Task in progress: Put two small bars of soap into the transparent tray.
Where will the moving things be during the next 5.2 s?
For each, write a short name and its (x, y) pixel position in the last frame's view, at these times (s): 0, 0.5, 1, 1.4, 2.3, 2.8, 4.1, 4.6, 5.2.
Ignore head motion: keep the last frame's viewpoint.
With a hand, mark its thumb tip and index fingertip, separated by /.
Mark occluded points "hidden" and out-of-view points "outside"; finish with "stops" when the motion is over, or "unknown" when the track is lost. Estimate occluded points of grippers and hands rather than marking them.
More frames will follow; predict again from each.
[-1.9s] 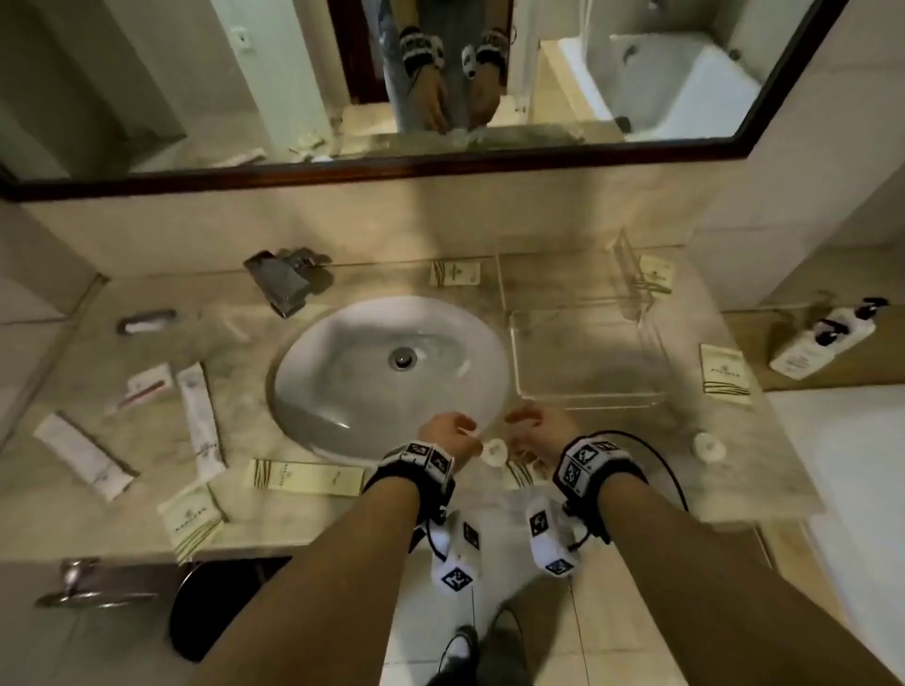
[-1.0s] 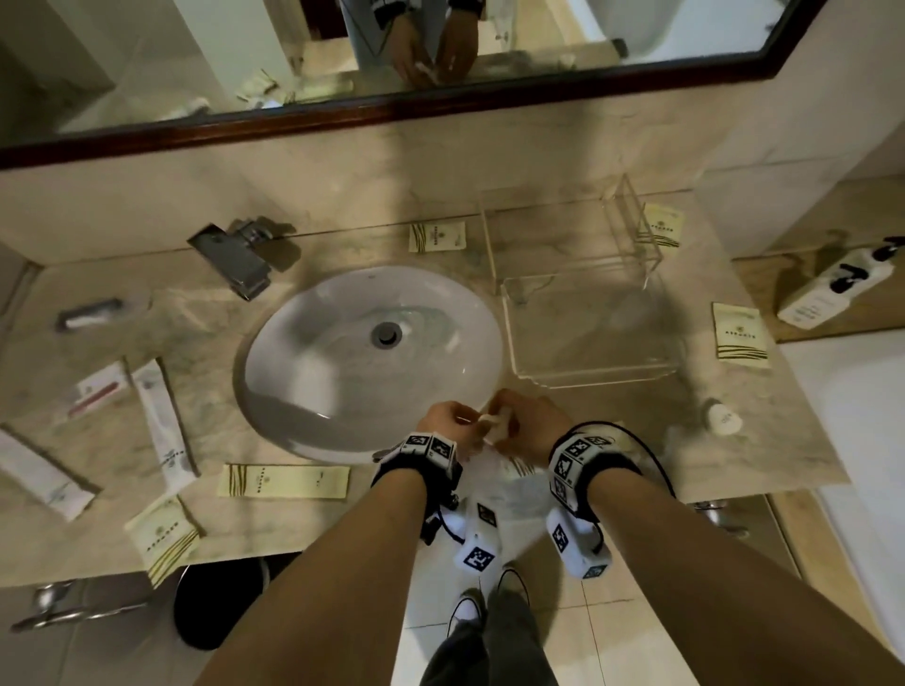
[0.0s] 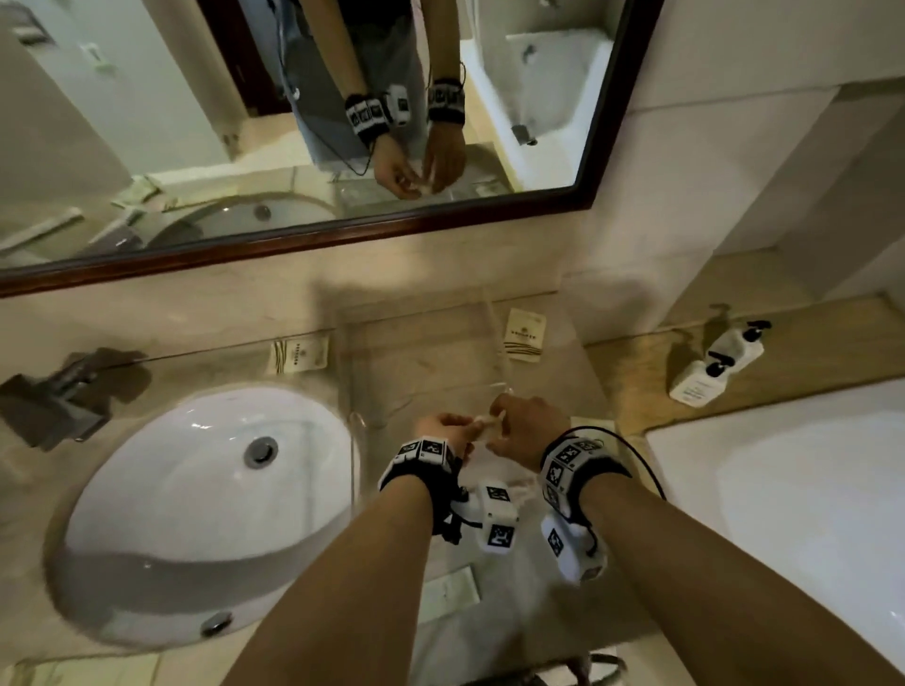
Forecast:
small heart-shaped soap: (571, 560) (571, 560) (571, 560) (571, 560) (572, 551) (560, 542) (466, 418) stops
left hand: (483, 426)/(476, 425) (496, 412)/(488, 411) (495, 410)/(487, 412) (501, 419)/(493, 423) (572, 565)/(576, 535) (576, 559)/(568, 526) (470, 430)/(463, 405) (468, 426)/(453, 407) (510, 456)/(508, 441)
right hand: (488, 441)/(493, 413) (497, 410)/(500, 400) (500, 414)/(503, 391) (523, 434)/(522, 410) (573, 566)/(584, 544) (567, 556)/(573, 536) (477, 418)/(477, 419) (478, 411)/(480, 414) (565, 437)/(560, 434)

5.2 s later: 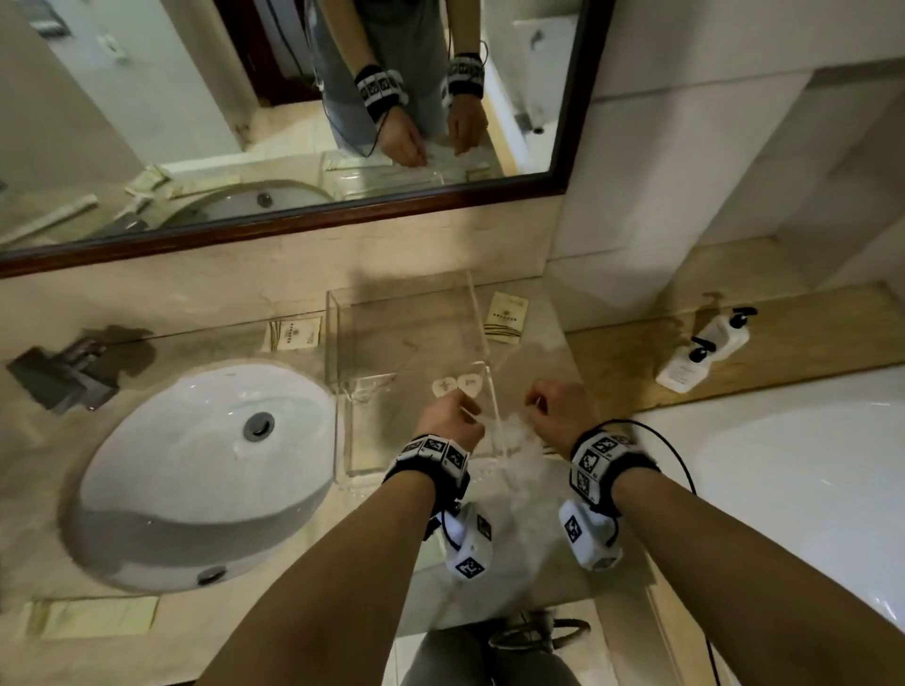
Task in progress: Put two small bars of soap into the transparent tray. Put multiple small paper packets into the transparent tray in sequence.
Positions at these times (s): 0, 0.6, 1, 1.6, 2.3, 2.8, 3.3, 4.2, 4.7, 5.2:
small cream paper packet: (568, 419) (568, 419) (564, 423) (538, 405) (455, 394) (454, 387) (460, 384) stops
small cream paper packet: (505, 317) (505, 317) (505, 317) (505, 317) (505, 317) (505, 317) (505, 317) (516, 312) (513, 309) (458, 348)
left hand: (480, 427)/(479, 414) (551, 447)/(544, 430) (554, 436)/(534, 422) (541, 434)/(535, 419) (428, 394)/(427, 403) (434, 389)/(429, 400) (440, 346)/(426, 369) (507, 330)/(513, 294) (523, 296)/(516, 291) (444, 335)/(437, 339)
right hand: (531, 409)/(527, 407) (605, 458)/(602, 457) (579, 443)/(592, 445) (558, 426)/(557, 435) (483, 390)/(485, 400) (476, 375)/(486, 383) (511, 350)/(513, 362) (506, 332)/(527, 339) (522, 328)/(530, 329) (477, 343)/(485, 348)

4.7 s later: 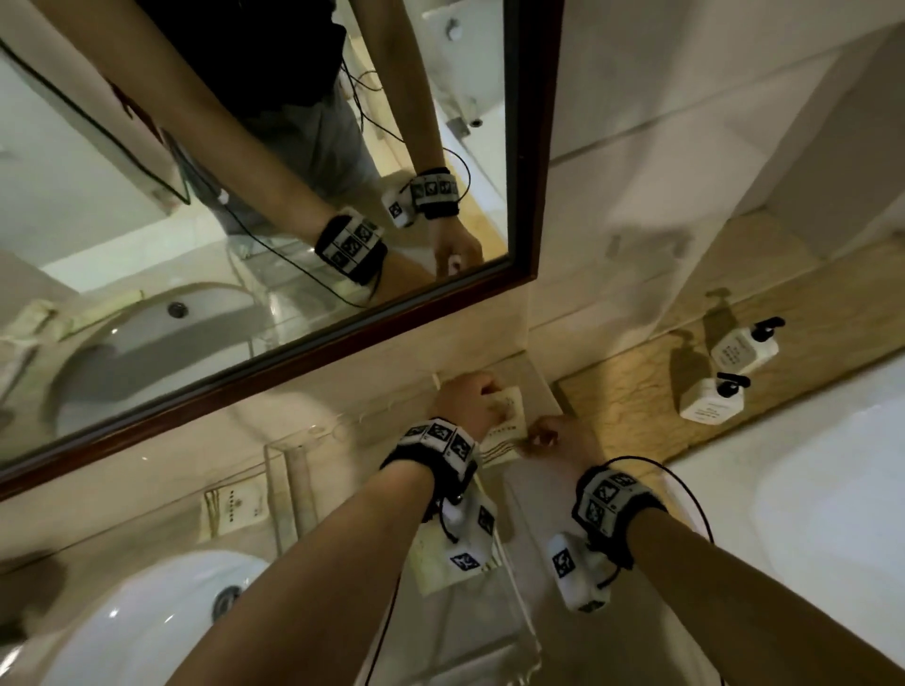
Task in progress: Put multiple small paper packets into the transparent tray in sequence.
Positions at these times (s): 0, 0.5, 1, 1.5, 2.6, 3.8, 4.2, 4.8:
small cream paper packet: (502, 426) (442, 526) (360, 626) (356, 592) (351, 610) (351, 610) (351, 610) hidden
small cream paper packet: (235, 506) (235, 506) (235, 506) (235, 506) (235, 506) (224, 646) (285, 623) (360, 610)
left hand: (511, 410)/(501, 402) (420, 518)/(412, 523) (321, 641)/(319, 646) (311, 604)/(315, 601) (182, 520)/(195, 513) (211, 652)/(202, 638) (241, 666)/(251, 650) (304, 659)/(310, 673)
right hand: (519, 447)/(529, 448) (467, 515)/(479, 513) (365, 606)/(383, 612) (378, 567)/(388, 576) (231, 533)/(242, 535) (185, 635)/(200, 625) (292, 671)/(317, 669) (389, 623)/(403, 630)

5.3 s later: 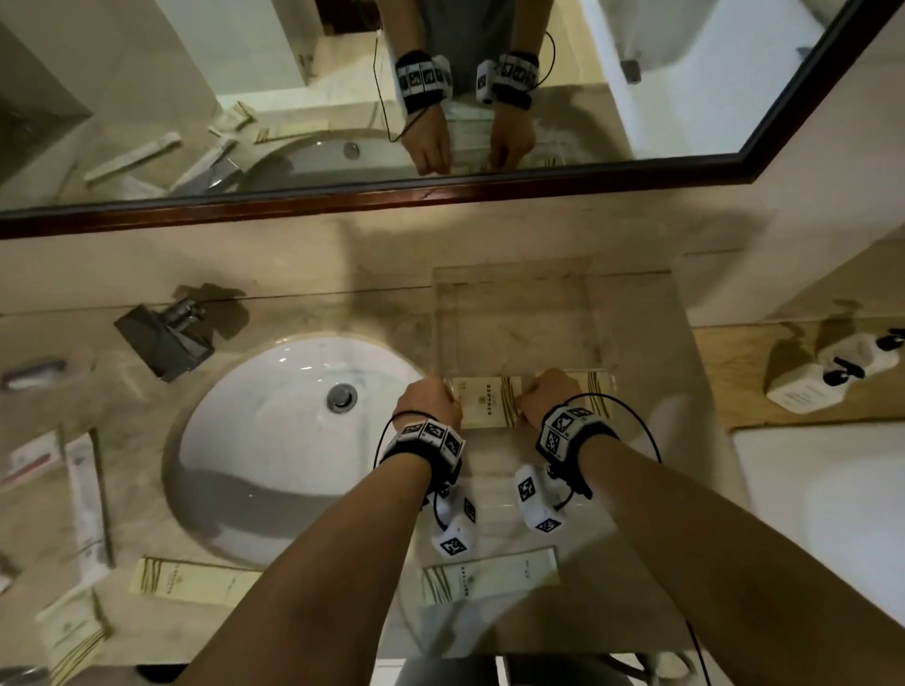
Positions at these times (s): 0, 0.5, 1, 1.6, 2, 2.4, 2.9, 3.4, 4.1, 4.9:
small cream paper packet: (71, 632) (71, 632) (71, 632) (71, 632) (71, 632) (74, 631) (89, 629) (133, 576) (448, 453) (489, 403)
left hand: (454, 402)/(450, 414) (456, 391)/(453, 390) (341, 438)/(344, 448) (131, 586)/(140, 593) outside/(8, 622) (56, 634)/(39, 596) (71, 628)/(50, 598) (91, 573)/(102, 570) (421, 443)/(410, 440) (455, 384)/(457, 387)
right hand: (521, 398)/(529, 411) (511, 389)/(519, 409) (418, 411)/(414, 424) (201, 529)/(201, 544) (74, 582)/(55, 614) (41, 653)/(85, 628) (74, 645)/(90, 650) (138, 578)/(136, 587) (472, 448)/(480, 455) (522, 382)/(525, 399)

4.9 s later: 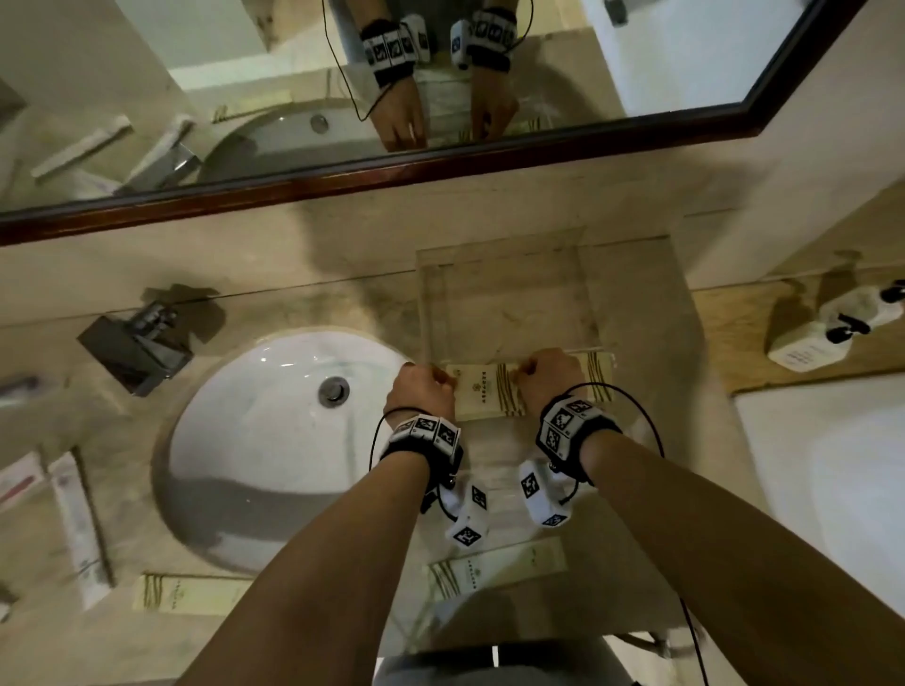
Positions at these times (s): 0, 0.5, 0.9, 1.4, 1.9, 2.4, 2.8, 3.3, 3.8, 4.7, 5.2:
long cream striped packet: (496, 567) (496, 567) (496, 567) (499, 567) (499, 575) (534, 472) (533, 458) (530, 456) (471, 482) stops
long cream striped packet: (194, 594) (194, 594) (194, 594) (194, 594) (194, 594) (194, 594) (194, 594) (194, 594) (194, 594) (227, 575) (250, 570)
left hand: (447, 376)/(450, 378) (448, 394)/(437, 399) (437, 469)/(422, 479) (464, 607)/(447, 568) (459, 602)/(449, 578) (478, 461)/(479, 457) (475, 442)/(473, 440) (467, 439)/(469, 439) (417, 465)/(404, 453) (143, 597)/(155, 567) (149, 600)/(164, 576)
right hand: (517, 368)/(522, 385) (522, 375)/(530, 389) (525, 455)/(533, 466) (550, 566)/(546, 560) (538, 568)/(543, 552) (590, 456)/(583, 447) (576, 436)/(573, 439) (573, 434)/(575, 433) (476, 449)/(477, 454) (223, 603)/(243, 572) (229, 604)/(244, 593)

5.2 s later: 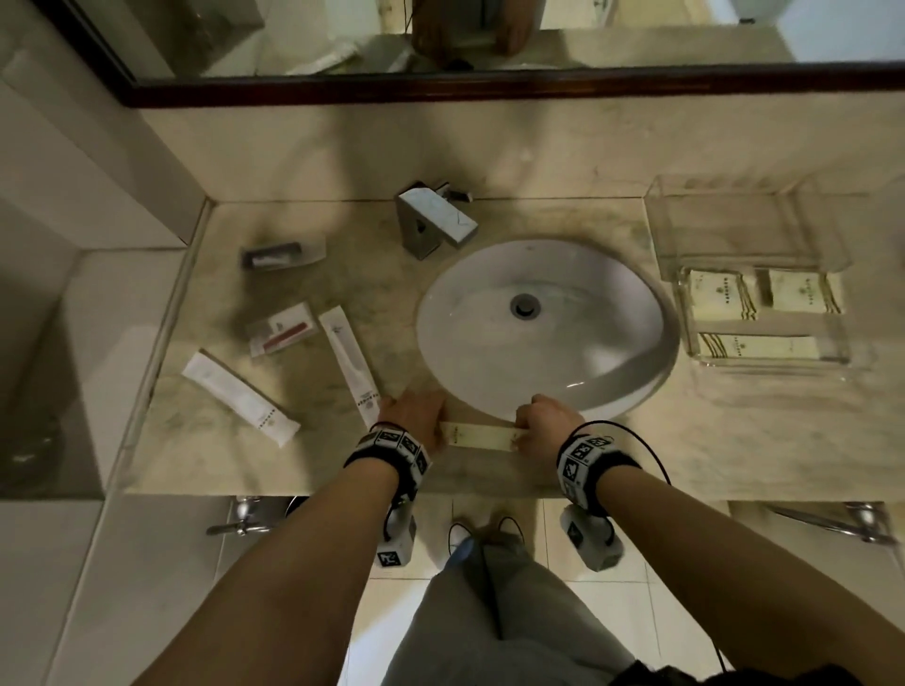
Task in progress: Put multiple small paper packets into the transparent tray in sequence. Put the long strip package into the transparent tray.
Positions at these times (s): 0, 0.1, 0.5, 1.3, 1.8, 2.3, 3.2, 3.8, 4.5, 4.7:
long cream striped packet: (479, 436) (488, 432) (574, 394) (716, 362) (708, 361) (753, 355) stops
long white strip package: (351, 366) (351, 366) (351, 366) (351, 366) (351, 366) (351, 366) (351, 366) (353, 364) (386, 373) (412, 374)
left hand: (436, 428)/(441, 414) (438, 422)/(444, 409) (534, 387)/(528, 377) (717, 333)/(702, 335) (725, 333)/(719, 323) (642, 342)/(626, 335) (312, 378)/(309, 385) (330, 350)/(322, 306) (345, 347)/(348, 329) (371, 356)/(372, 335)
right hand: (517, 435)/(522, 432) (527, 435)/(535, 432) (636, 388)/(637, 394) (813, 333)/(822, 350) (810, 340)/(825, 330) (687, 329)/(690, 328) (388, 383)/(396, 385) (361, 418)/(381, 405) (409, 396)/(416, 395) (452, 393)/(459, 392)

